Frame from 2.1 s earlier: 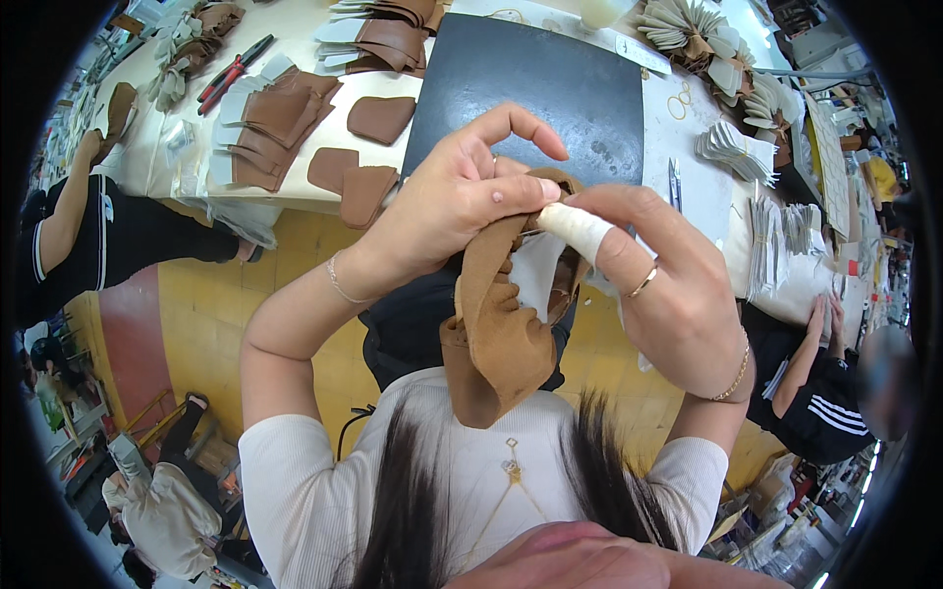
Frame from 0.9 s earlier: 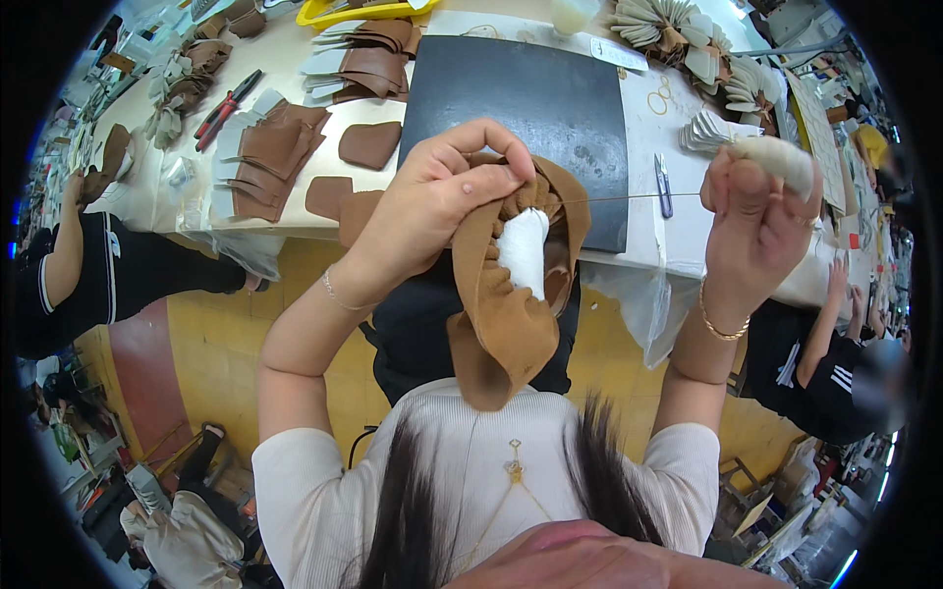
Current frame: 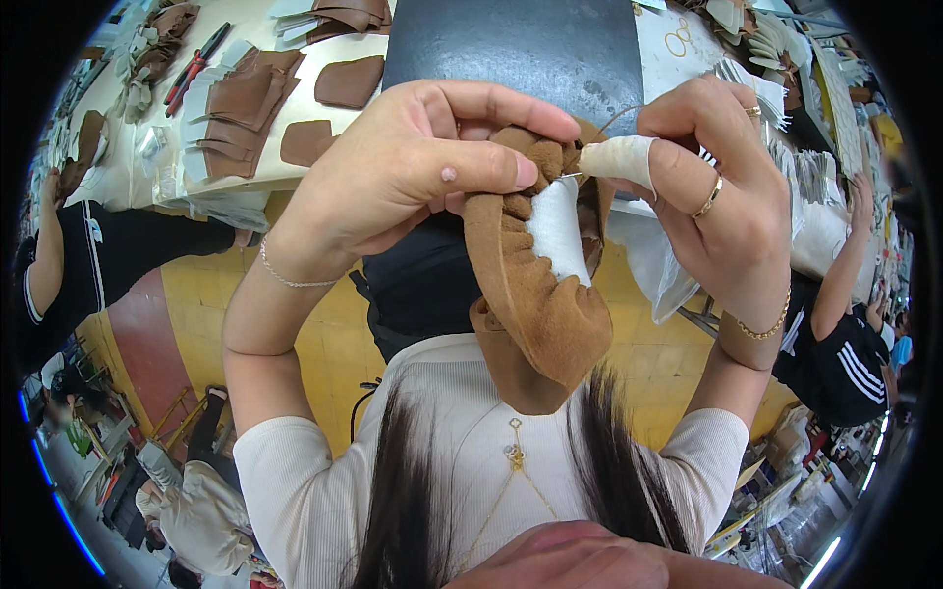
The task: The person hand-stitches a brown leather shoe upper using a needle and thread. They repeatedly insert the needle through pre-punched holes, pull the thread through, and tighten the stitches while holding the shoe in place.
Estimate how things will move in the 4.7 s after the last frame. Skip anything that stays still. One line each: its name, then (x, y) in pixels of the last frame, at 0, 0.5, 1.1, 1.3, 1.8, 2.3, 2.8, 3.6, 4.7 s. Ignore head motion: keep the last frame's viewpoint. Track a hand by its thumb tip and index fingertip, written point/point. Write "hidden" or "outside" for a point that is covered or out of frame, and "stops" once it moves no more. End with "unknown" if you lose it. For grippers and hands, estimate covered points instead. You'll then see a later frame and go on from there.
brown leather shoe upper: (539, 268) (542, 278) (546, 278) (550, 279) (545, 268) (566, 271) (555, 276) (534, 252) (615, 11)
sewing needle with thread: (575, 174) (579, 199) (581, 202) (572, 222) (543, 209) (538, 224) (533, 238) (591, 140) (839, 103)
left hand: (540, 170)/(566, 132) (551, 189)/(547, 118) (560, 198)/(544, 130) (565, 198)/(548, 131) (555, 169)/(546, 118) (548, 163)/(567, 145) (550, 166)/(576, 150) (526, 135)/(546, 119) (533, 12)/outside
right hand: (629, 186)/(621, 157) (607, 190)/(602, 159) (589, 211)/(593, 177) (590, 219)/(594, 186) (609, 216)/(595, 175) (569, 232)/(573, 219) (553, 244)/(561, 229) (599, 162)/(629, 145) (827, 111)/(806, 40)

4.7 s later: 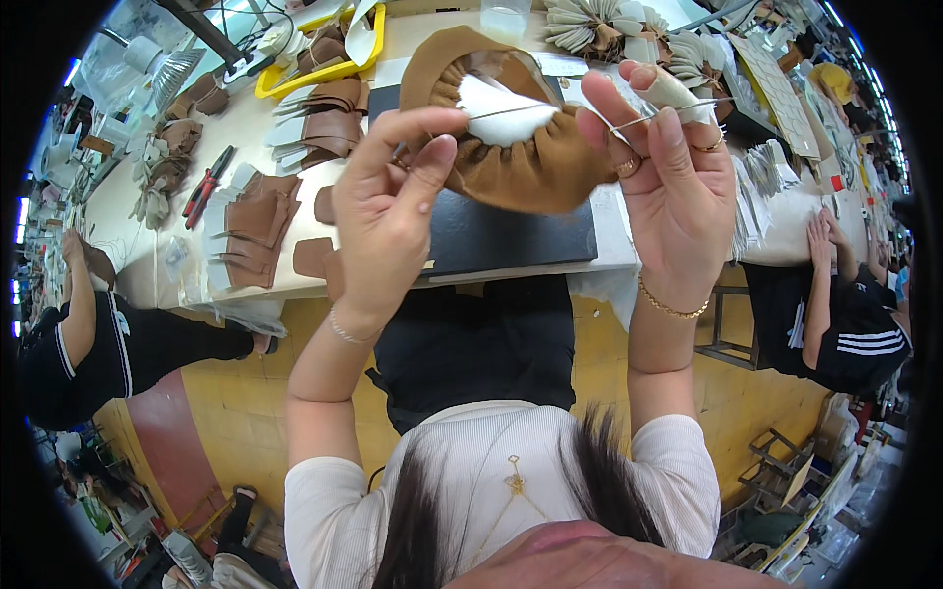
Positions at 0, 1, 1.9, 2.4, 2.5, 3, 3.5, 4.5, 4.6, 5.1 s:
brown leather shoe upper: (501, 124) (476, 206) (478, 203) (480, 203) (480, 204) (485, 203) (489, 183) (492, 208) (490, 207) (484, 212)
sewing needle with thread: (681, 107) (508, 263) (458, 255) (460, 254) (460, 255) (466, 255) (474, 276) (510, 196) (499, 187) (545, 134)
left hand: (446, 146)/(454, 120) (432, 248)/(425, 215) (438, 253)/(421, 213) (441, 255)/(426, 215) (441, 255)/(426, 215) (450, 259)/(437, 218) (452, 253)/(405, 182) (456, 263)/(436, 198) (455, 261)/(434, 194) (444, 268)/(399, 188)
right hand: (673, 122)/(635, 73) (506, 283)/(516, 259) (480, 283)/(483, 267) (481, 283)/(487, 269) (482, 284)/(483, 265) (481, 279)/(493, 271) (481, 248)/(498, 228) (522, 181)/(519, 181) (519, 166)/(514, 170) (564, 111)/(538, 123)

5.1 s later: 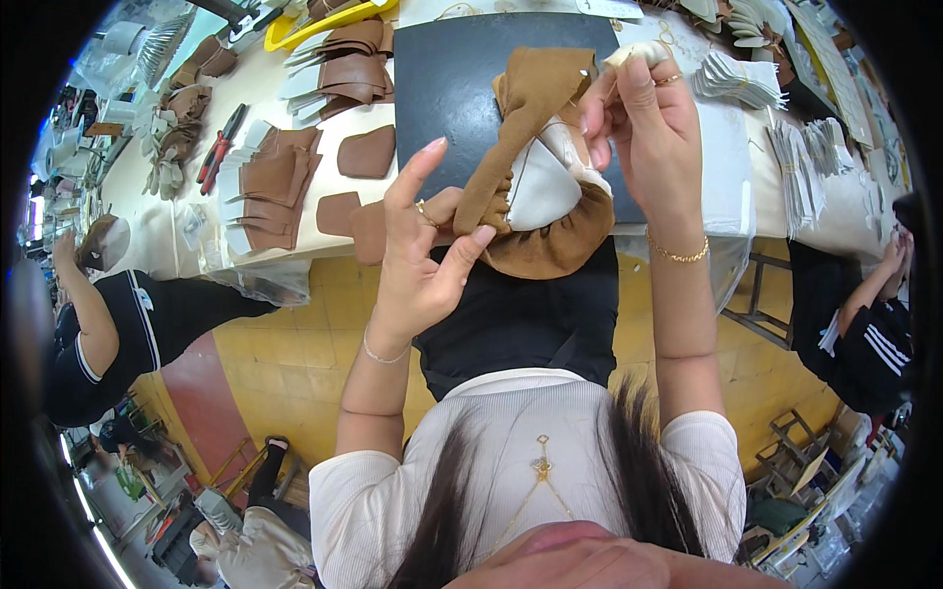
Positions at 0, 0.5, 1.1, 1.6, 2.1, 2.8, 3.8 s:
brown leather shoe upper: (536, 169) (524, 170) (504, 173) (505, 180) (534, 171) (550, 177) (562, 179)
sewing needle with thread: (614, 81) (599, 64) (522, 296) (499, 267) (510, 268) (526, 269) (528, 259)
left hand: (488, 233)/(433, 140) (470, 230)/(401, 145) (438, 209)/(447, 186) (448, 222)/(453, 218) (466, 219)/(492, 210) (491, 225)/(507, 212) (509, 239)/(516, 220)
right hand: (639, 56)/(604, 67) (602, 59)/(576, 58) (547, 287)/(533, 273) (507, 287)/(498, 269) (522, 296)/(517, 265) (535, 301)/(530, 266) (546, 298)/(543, 282)

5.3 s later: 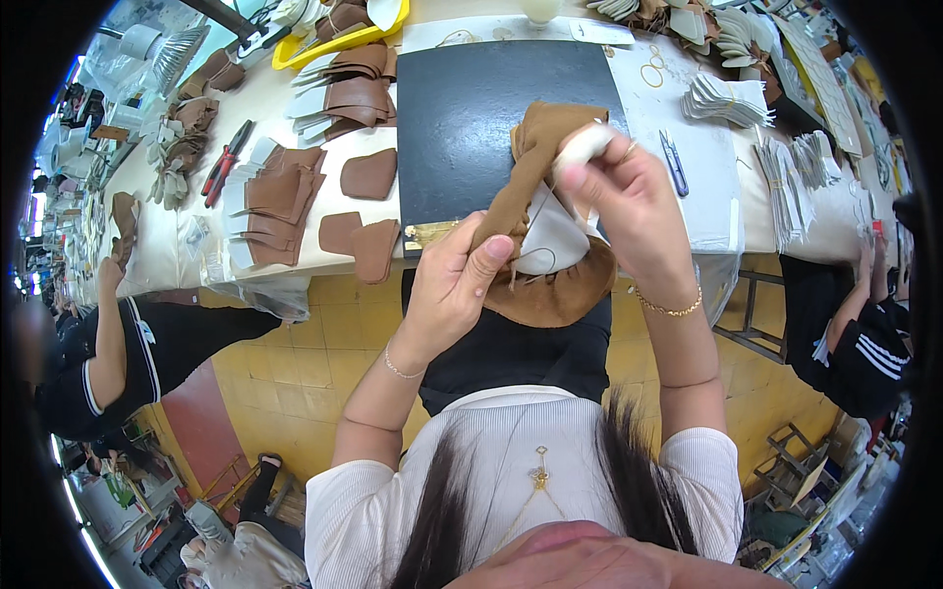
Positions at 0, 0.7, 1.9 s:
brown leather shoe upper: (548, 221) (538, 226) (489, 116)
sewing needle with thread: (561, 174) (644, 106) hidden
left hand: (504, 237)/(514, 235) (493, 239)/(502, 236) (443, 167)/(410, 136)
right hand: (562, 180)/(558, 173) (662, 77)/(656, 82) (668, 163)/(680, 156)

